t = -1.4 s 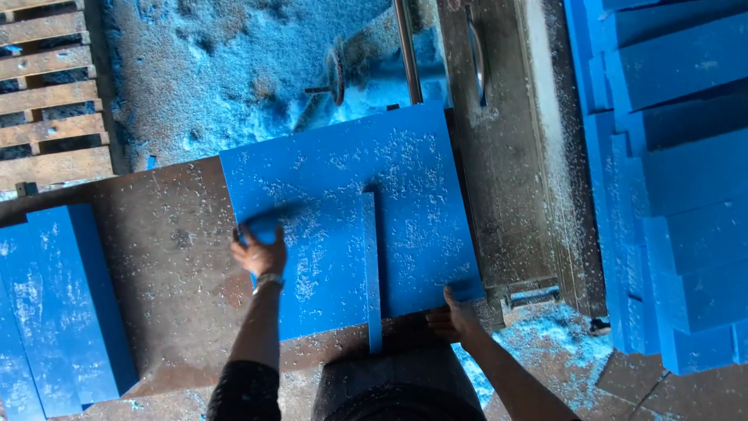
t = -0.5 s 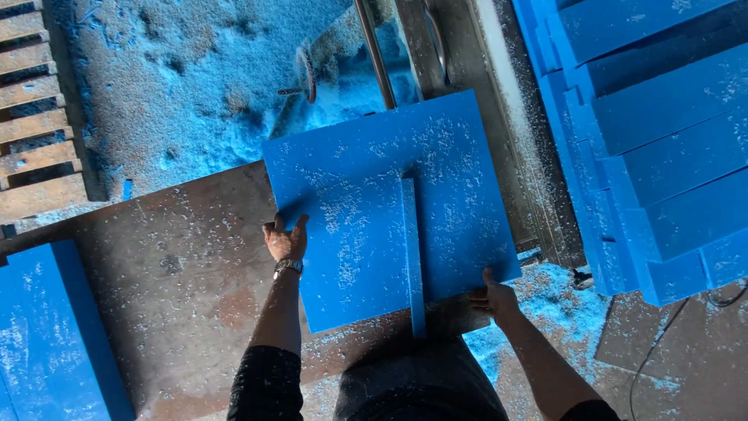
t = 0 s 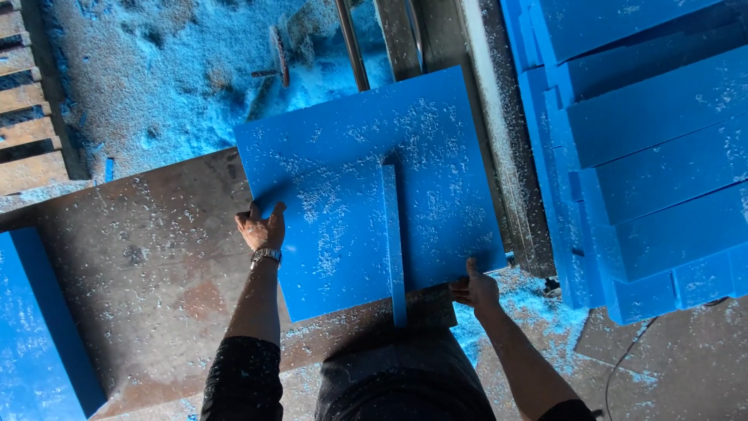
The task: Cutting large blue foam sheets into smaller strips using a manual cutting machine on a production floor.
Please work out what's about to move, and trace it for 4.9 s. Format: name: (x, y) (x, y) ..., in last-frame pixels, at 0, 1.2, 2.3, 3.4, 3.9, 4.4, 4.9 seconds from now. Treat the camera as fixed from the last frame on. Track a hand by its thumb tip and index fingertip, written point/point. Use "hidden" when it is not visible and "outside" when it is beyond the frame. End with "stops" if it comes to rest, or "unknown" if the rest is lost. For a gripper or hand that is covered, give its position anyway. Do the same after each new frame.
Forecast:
large blue foam sheet: (372, 194) (392, 193) (409, 198) (407, 186) (405, 180) (404, 177) (406, 170)
thin blue push stick: (394, 246) (408, 229) (547, 340) (549, 324) (548, 317) (549, 311) (552, 303)
left hand: (287, 202)/(257, 202) (335, 248)/(307, 220) (392, 294)/(375, 253) (386, 293)/(374, 243) (385, 290)/(374, 240) (388, 285)/(374, 237) (391, 279)/(377, 231)
right hand: (464, 259)/(459, 283) (401, 301)/(426, 284) (571, 409)/(577, 416) (574, 392)/(585, 404) (574, 384)/(585, 396) (576, 377)/(587, 390) (580, 369)/(592, 381)

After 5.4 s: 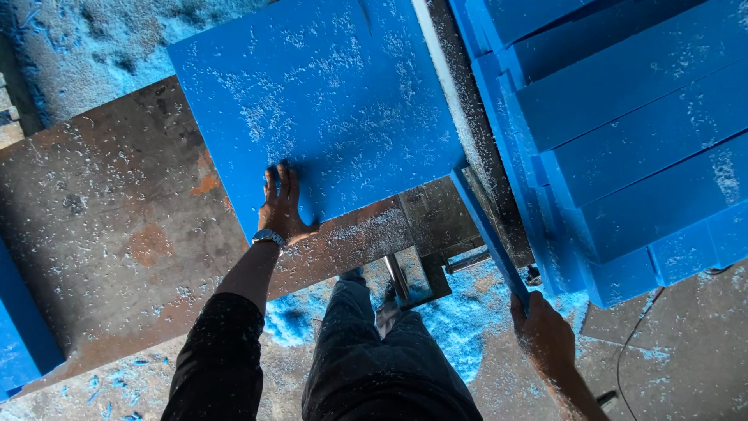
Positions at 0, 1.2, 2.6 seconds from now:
large blue foam sheet: (318, 108) (298, 115) (312, 111)
thin blue push stick: (491, 240) (494, 202) (466, 131)
wide blue foam strip: hidden (403, 70) (393, 10)
right hand: (513, 303)/(528, 314) (532, 264)/(552, 272) (486, 200)/(507, 209)

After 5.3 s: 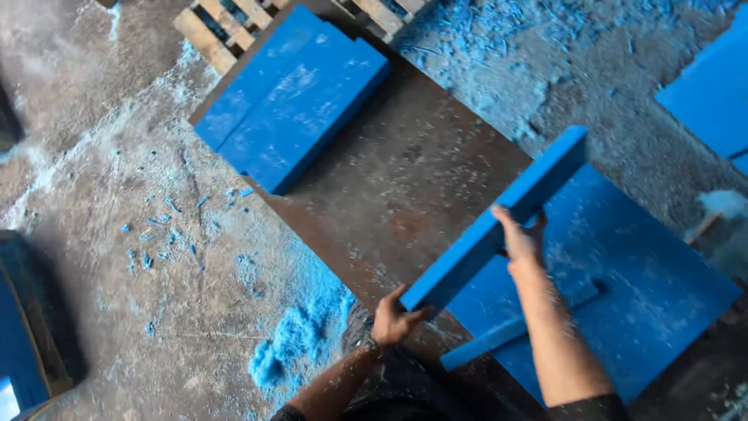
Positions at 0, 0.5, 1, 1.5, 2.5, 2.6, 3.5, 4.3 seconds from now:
large blue foam sheet: (602, 287) (602, 287) (602, 287) (583, 291) (508, 293) (503, 293) (506, 298) (484, 313)
wide blue foam strip: (496, 220) (260, 143) (228, 81) (207, 80) hidden hidden hidden hidden
left hand: (431, 313)/(422, 293) (232, 214)/(235, 211) (178, 133)/(185, 150) (187, 123)/(196, 134) (576, 248)/(571, 221) (573, 246)/(569, 219) (559, 272)/(567, 227) (442, 270)/(423, 243)
right hand: (495, 214)/(534, 208) (327, 180)/(340, 171) (449, 287)/(458, 299) (467, 325)/(463, 337) (437, 404)/(441, 388) (433, 408)/(443, 388) (428, 395)/(437, 391) outside

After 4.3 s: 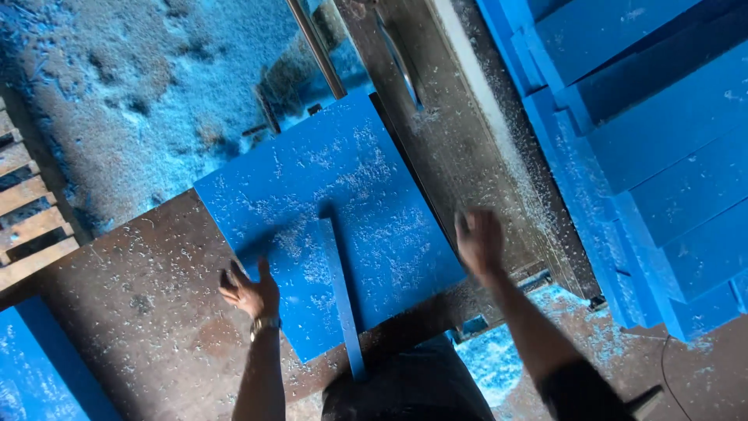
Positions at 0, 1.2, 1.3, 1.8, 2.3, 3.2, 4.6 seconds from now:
large blue foam sheet: (330, 226) (356, 253) (362, 252) (388, 230) (388, 229) (404, 222) (398, 214)
thin blue push stick: (342, 298) (342, 298) (342, 298) (342, 298) (342, 298) (446, 396) outside
left hand: (264, 254)/(233, 257) (269, 276)/(262, 269) (276, 274)/(267, 266) (311, 259)/(295, 253) (312, 254)/(298, 247) (372, 336)/(350, 295) (406, 334)/(378, 291)
right hand: (456, 219)/(465, 216) (443, 328)/(448, 339) (450, 325)/(456, 334) (479, 297)/(475, 315) (476, 300)/(469, 315) (460, 374)/(460, 365) (603, 410)/(617, 420)

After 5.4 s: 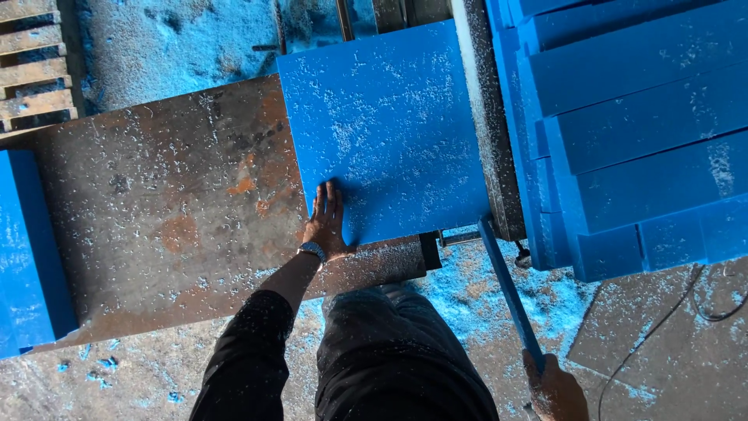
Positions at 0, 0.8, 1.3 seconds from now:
right hand: (527, 359)/(542, 378) (526, 351)/(539, 371) (527, 344)/(539, 361)

